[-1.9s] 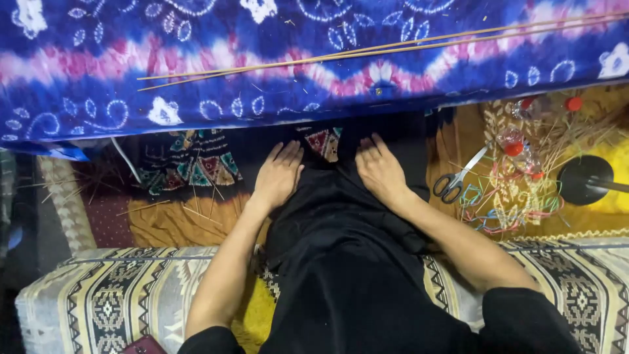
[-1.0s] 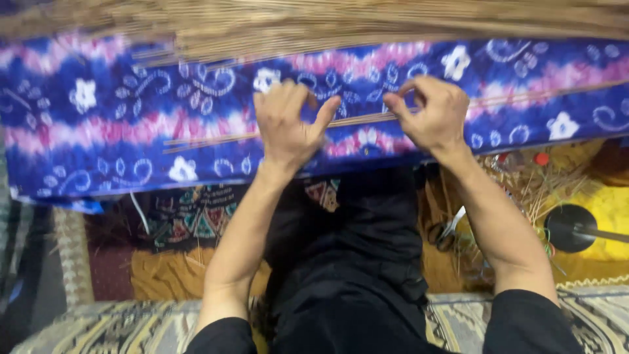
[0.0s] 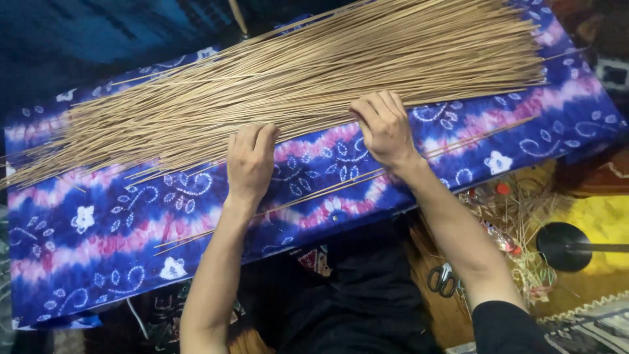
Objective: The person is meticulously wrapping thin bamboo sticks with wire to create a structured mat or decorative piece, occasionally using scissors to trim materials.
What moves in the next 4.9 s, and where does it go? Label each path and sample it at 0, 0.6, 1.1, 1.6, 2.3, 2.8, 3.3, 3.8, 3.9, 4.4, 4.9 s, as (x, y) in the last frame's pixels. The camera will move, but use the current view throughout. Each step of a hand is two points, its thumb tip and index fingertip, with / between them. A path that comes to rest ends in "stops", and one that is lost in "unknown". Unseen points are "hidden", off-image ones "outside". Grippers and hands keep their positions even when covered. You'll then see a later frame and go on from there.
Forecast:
thin bamboo stick: hidden (369, 263) (327, 288) (341, 288) (350, 265) (352, 257) (349, 256) (345, 256) (344, 255) (324, 242) (319, 240)
left hand: (277, 131)/(275, 128) (342, 268)/(342, 267) (322, 292)/(320, 289) (387, 286)/(384, 285) (423, 276)/(436, 248) (436, 261)/(452, 257) (452, 266)/(452, 268) (431, 251)/(429, 251) (425, 252)/(422, 253) (356, 275)/(350, 277) (372, 278)/(356, 281)
right hand: (351, 111)/(351, 109) (376, 261)/(375, 259) (423, 268)/(422, 266) (483, 267)/(478, 261) (482, 261)/(476, 258) (477, 263)/(472, 258) (477, 266)/(468, 260) (477, 265)/(468, 261) (479, 265)/(469, 261) (483, 263)/(476, 258) (483, 266)/(474, 260)

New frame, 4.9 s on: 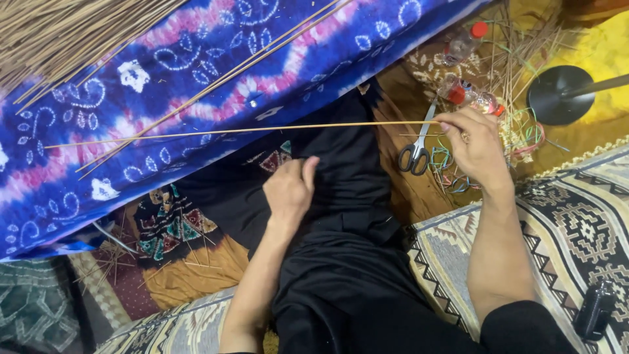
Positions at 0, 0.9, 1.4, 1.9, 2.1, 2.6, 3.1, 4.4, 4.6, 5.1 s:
thin bamboo stick: (254, 130) (275, 150) (265, 161) (277, 156) (285, 162) (292, 166) (296, 175) stops
left hand: (318, 161)/(305, 168) (392, 142)/(394, 136) (388, 139)/(388, 140) (387, 145)/(393, 148) (385, 146)/(392, 148) (383, 141)/(384, 141) (404, 147)/(398, 143) (401, 138)/(398, 140) (399, 138)/(395, 139) (408, 136)/(398, 136)
right hand: (443, 125)/(434, 121) (424, 136)/(419, 130) (410, 139)/(411, 135) (424, 134)/(422, 132) (491, 112)/(471, 120) (496, 110)/(483, 100) (454, 120)/(450, 116) (433, 129)/(435, 125) (430, 130)/(432, 127) (436, 123)/(439, 122)

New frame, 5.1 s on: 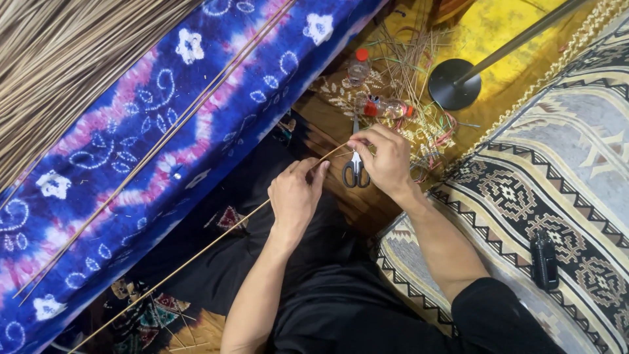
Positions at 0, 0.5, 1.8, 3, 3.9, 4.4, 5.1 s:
thin bamboo stick: (234, 227) (234, 226) (236, 220) (311, 169) (357, 150) (365, 146) (380, 140)
left hand: (325, 162)/(319, 164) (324, 165)/(320, 169) (321, 164)/(320, 163) (311, 171)/(310, 172) (279, 181)/(258, 190) (275, 183)/(244, 206) (273, 181)/(253, 187)
right hand: (349, 143)/(352, 141) (353, 142)/(351, 141) (349, 144)/(346, 143) (323, 165)/(326, 161) (360, 149)/(378, 151) (378, 139)/(394, 146) (379, 140)/(394, 140)

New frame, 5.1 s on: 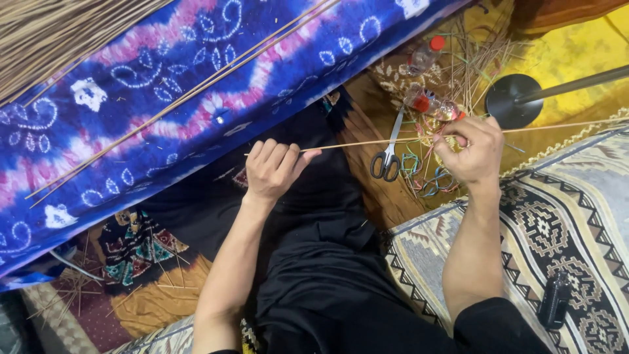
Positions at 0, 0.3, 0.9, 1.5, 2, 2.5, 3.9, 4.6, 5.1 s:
thin bamboo stick: (439, 137) (440, 136) (438, 137) (432, 135) (434, 132) (428, 133) (356, 152) (363, 153) (369, 149)
left hand: (317, 150)/(295, 150) (315, 150)/(290, 153) (313, 151)/(285, 156) (305, 151)/(280, 156) (259, 150)/(255, 142) (335, 152)/(314, 132) (353, 154)/(354, 153) (347, 160)/(350, 156) (326, 161)/(331, 159)
right hand: (432, 136)/(446, 141) (431, 135)/(444, 139) (428, 135)/(439, 140) (429, 134)/(440, 138) (433, 129)/(439, 136) (426, 132)/(433, 137) (372, 148)/(393, 149) (364, 153)/(375, 150) (396, 143)/(405, 141)

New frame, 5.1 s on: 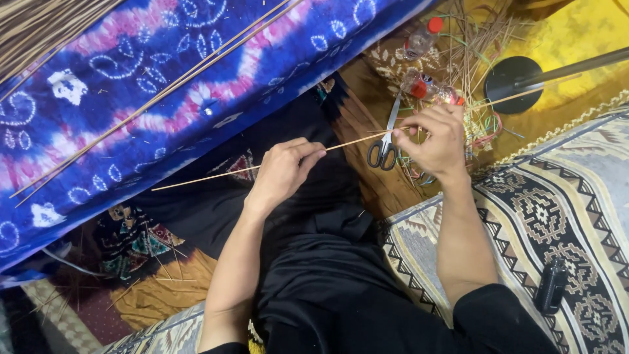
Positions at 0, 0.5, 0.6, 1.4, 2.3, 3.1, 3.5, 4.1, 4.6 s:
thin bamboo stick: (366, 139) (353, 150) (351, 148) (348, 150) (371, 149) stops
left hand: (321, 153)/(327, 150) (341, 154)/(345, 153) (336, 154)/(340, 152) (328, 159)/(334, 154) (341, 155)/(350, 154) (347, 152)/(355, 151) (343, 153)/(352, 150) stops
right hand: (394, 131)/(403, 130) (358, 150)/(367, 150) (368, 146)/(375, 147) (367, 146)/(376, 149) (362, 151)/(373, 158) (359, 150)/(378, 155) stops

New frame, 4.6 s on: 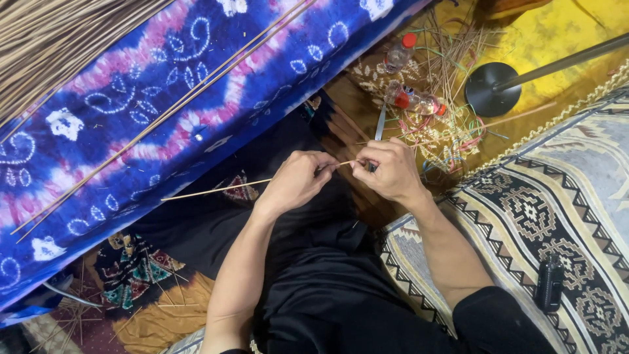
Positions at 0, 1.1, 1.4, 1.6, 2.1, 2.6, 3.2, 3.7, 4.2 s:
left hand: (330, 171)/(339, 167) (329, 169)/(338, 167) (330, 169)/(339, 167) (329, 167)/(337, 166) (330, 167)/(336, 167) (328, 163)/(331, 162) (342, 167)/(340, 164) (347, 174)/(349, 175) (328, 172)/(334, 173)
right hand: (351, 165)/(365, 168) (353, 162)/(359, 166) (353, 164)/(359, 166) (355, 163)/(359, 166) (349, 165)/(363, 168) (366, 156)/(368, 159) (370, 158)/(376, 165) (358, 165)/(369, 174) (372, 157)/(381, 172)

